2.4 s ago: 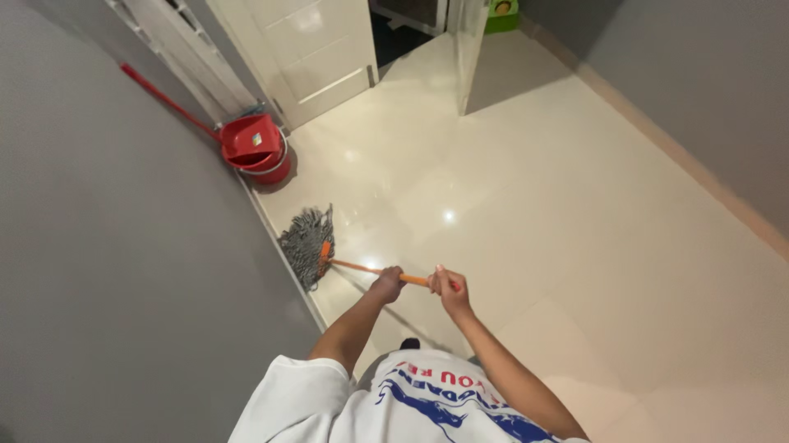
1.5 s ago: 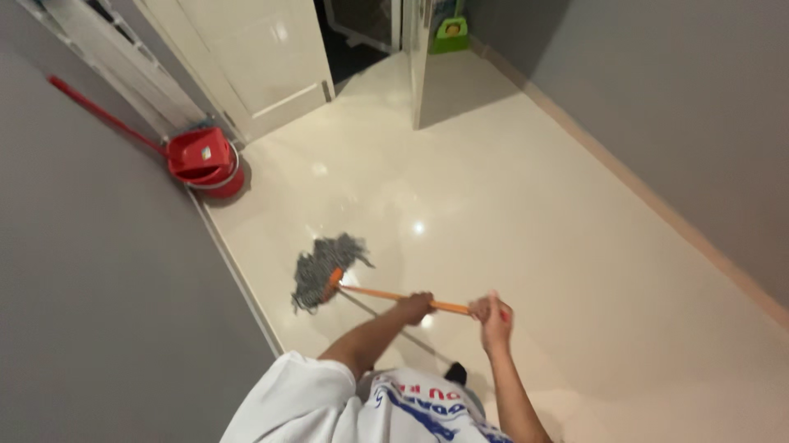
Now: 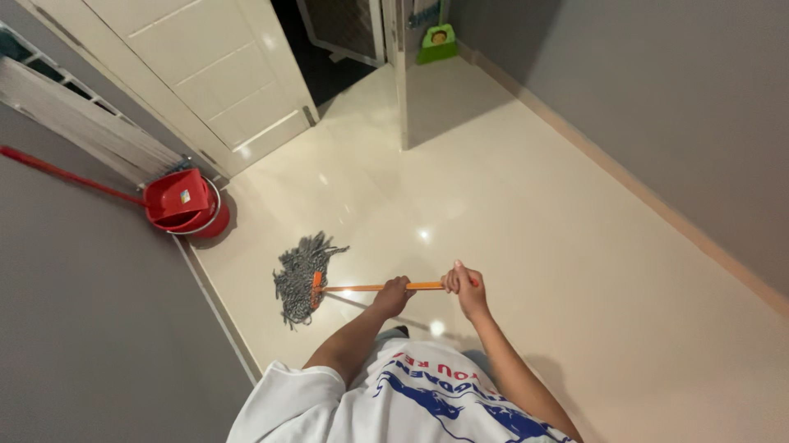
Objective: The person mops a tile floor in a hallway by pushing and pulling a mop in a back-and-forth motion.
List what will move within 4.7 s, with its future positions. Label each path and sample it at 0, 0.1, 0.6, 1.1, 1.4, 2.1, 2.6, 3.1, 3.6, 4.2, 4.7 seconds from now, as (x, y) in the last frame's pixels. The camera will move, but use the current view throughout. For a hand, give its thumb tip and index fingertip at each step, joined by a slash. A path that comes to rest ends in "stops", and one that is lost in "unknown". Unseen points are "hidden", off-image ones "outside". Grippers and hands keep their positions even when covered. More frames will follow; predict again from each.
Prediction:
string mop with orange handle: (354, 288) (344, 291) (371, 273) (428, 266) (339, 256) (315, 281) (360, 297) (281, 305) (421, 289) (379, 286) (356, 308)
left hand: (417, 290)/(410, 284) (409, 290)/(401, 284) (438, 272)/(431, 268) (497, 267)/(490, 262) (403, 262)/(397, 255) (389, 272)/(383, 267) (446, 289)/(438, 281) (359, 293)/(351, 289) (496, 294)/(488, 286) (449, 280)/(442, 276) (431, 308)/(423, 302)
right hand: (460, 261)/(460, 287) (448, 260)/(448, 287) (481, 239)/(480, 267) (555, 231)/(551, 261) (436, 238)/(437, 261) (425, 237)/(420, 261) (497, 251)/(495, 280) (392, 268)/(394, 292) (556, 262)/(550, 295) (490, 247)/(489, 273) (476, 276)/(473, 304)

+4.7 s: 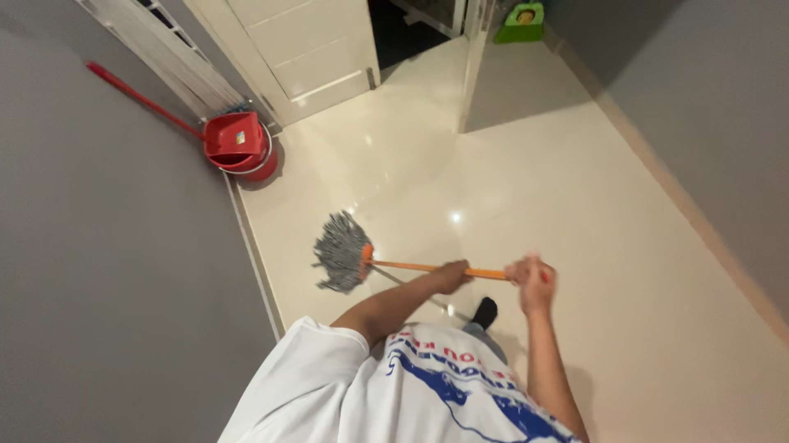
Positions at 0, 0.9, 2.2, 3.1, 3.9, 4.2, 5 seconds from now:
string mop with orange handle: (404, 266) (346, 274) (354, 288) (450, 261) (378, 234) (386, 237) (387, 227)
left hand: (476, 279)/(468, 272) (414, 290)/(405, 284) (416, 302)/(409, 296) (517, 281)/(509, 273) (440, 249)/(433, 244) (454, 254)/(447, 245) (459, 236)/(452, 228)
right hand: (536, 252)/(527, 279) (457, 274)/(455, 301) (458, 280)/(456, 307) (596, 254)/(583, 286) (485, 229)/(481, 255) (511, 230)/(501, 255) (515, 205)/(511, 231)

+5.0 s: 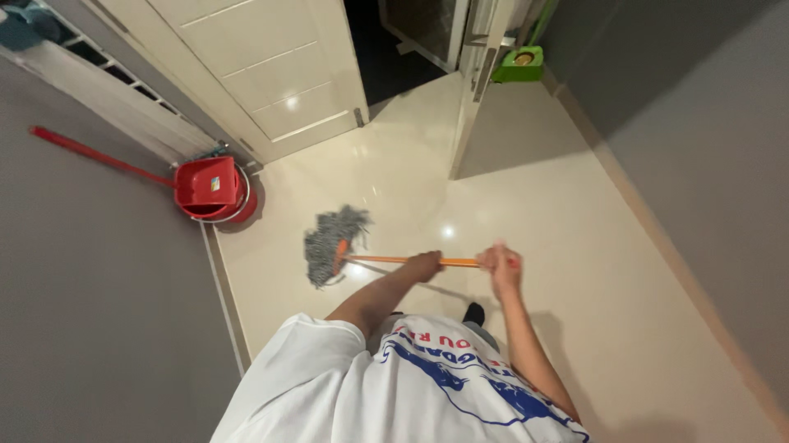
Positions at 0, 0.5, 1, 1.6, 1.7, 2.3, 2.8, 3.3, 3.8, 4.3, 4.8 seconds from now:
string mop with orange handle: (377, 258) (389, 253) (478, 255) (351, 274) (357, 276) (435, 279) (368, 278) (485, 297) (435, 299) (354, 288) (446, 317)
left hand: (448, 267)/(441, 259) (460, 267)/(451, 260) (543, 273)/(535, 266) (419, 273)/(410, 268) (428, 278)/(419, 272) (505, 295)/(497, 287) (435, 288)/(427, 283) (548, 324)/(540, 315) (504, 315)/(496, 309) (415, 310)/(409, 303) (514, 352)/(505, 343)
right hand: (501, 239)/(497, 264) (509, 241)/(508, 270) (613, 239)/(603, 272) (459, 237)/(461, 262) (472, 241)/(473, 268) (576, 256)/(569, 286) (485, 263)/(484, 288) (627, 297)/(617, 331) (578, 284)/(571, 313) (455, 293)/(453, 318) (588, 331)/(579, 363)

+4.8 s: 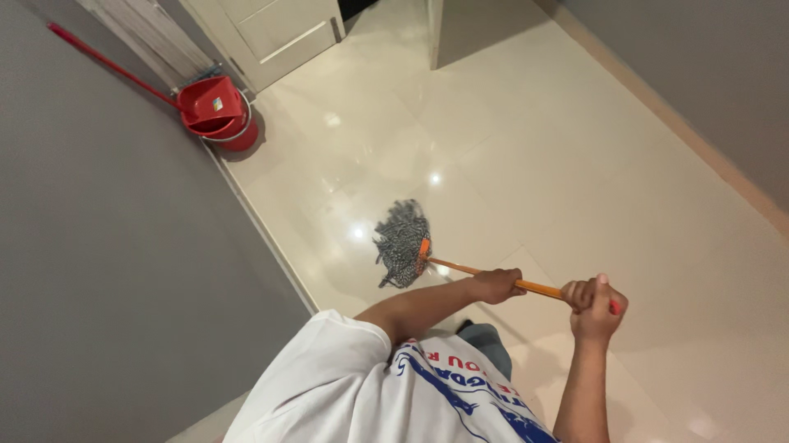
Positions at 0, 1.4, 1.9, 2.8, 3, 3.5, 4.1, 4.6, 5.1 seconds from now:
string mop with orange handle: (454, 266) (487, 252) (416, 235) (431, 220) (431, 217) (355, 208) (452, 189) (336, 191) (353, 178)
left hand: (524, 293)/(514, 285) (552, 283)/(544, 273) (479, 242)/(471, 237) (501, 237)/(494, 227) (505, 231)/(496, 224) (425, 213)/(417, 208) (522, 210)/(516, 202) (404, 191)/(395, 184) (425, 180)/(416, 172)
right hand: (603, 274)/(593, 307) (633, 269)/(625, 302) (535, 205)/(531, 236) (577, 205)/(568, 237) (580, 196)/(571, 228) (470, 186)/(472, 210) (592, 180)/(587, 217) (433, 163)/(436, 187) (463, 143)/(465, 169)

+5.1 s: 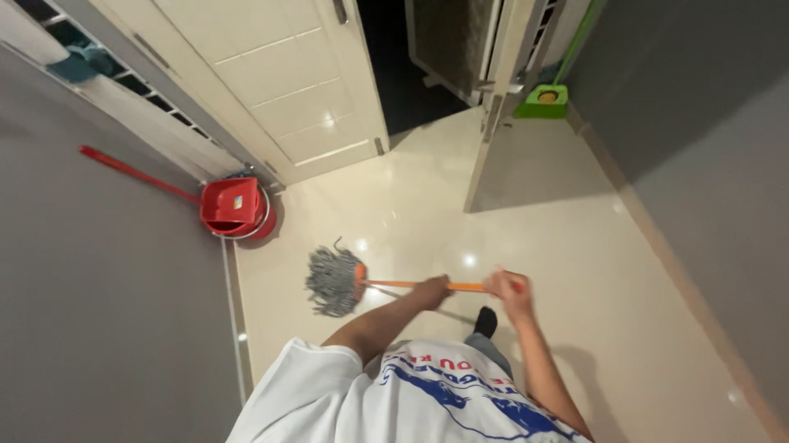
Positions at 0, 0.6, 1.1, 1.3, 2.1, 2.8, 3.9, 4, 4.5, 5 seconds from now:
string mop with orange handle: (392, 283) (444, 283) (397, 269) (449, 287) (384, 309) (461, 310) (342, 332) (324, 334) (378, 333) (510, 348)
left hand: (457, 293)/(448, 284) (520, 293)/(510, 284) (464, 284)/(454, 275) (519, 302)/(511, 293) (451, 309)/(444, 303) (527, 333)/(518, 324) (406, 337)/(399, 333) (390, 342)/(383, 336) (441, 348)/(433, 341) (566, 378)/(557, 367)
right hand: (499, 269)/(500, 293) (589, 266)/(587, 296) (509, 268)/(504, 289) (588, 269)/(587, 300) (496, 278)/(500, 306) (593, 315)/(592, 348) (440, 311)/(440, 338) (423, 318)/(424, 346) (484, 328)/(487, 355) (640, 362)/(636, 396)

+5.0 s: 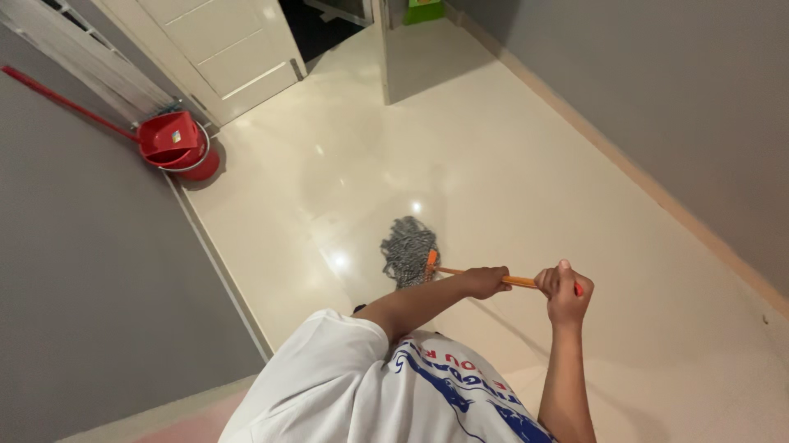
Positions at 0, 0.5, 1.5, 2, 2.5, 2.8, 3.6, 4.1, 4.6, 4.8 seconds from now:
string mop with orange handle: (454, 272) (381, 274) (331, 274) (260, 271) (371, 237) (335, 240) (262, 259) (262, 261) (259, 259) (318, 258)
left hand: (511, 289)/(504, 281) (447, 279)/(440, 275) (406, 272)/(400, 267) (334, 269)/(325, 264) (435, 245)/(432, 237) (407, 247)/(404, 240) (347, 254)/(343, 247) (347, 254)/(344, 246) (339, 265)/(334, 258) (397, 270)/(393, 262)
right hand: (565, 260)/(563, 293) (498, 249)/(497, 276) (441, 237)/(442, 266) (355, 246)/(363, 269) (456, 215)/(457, 246) (444, 219)/(444, 248) (373, 214)/(372, 244) (374, 213)/(376, 239) (375, 243)/(376, 269) (440, 245)/(433, 272)

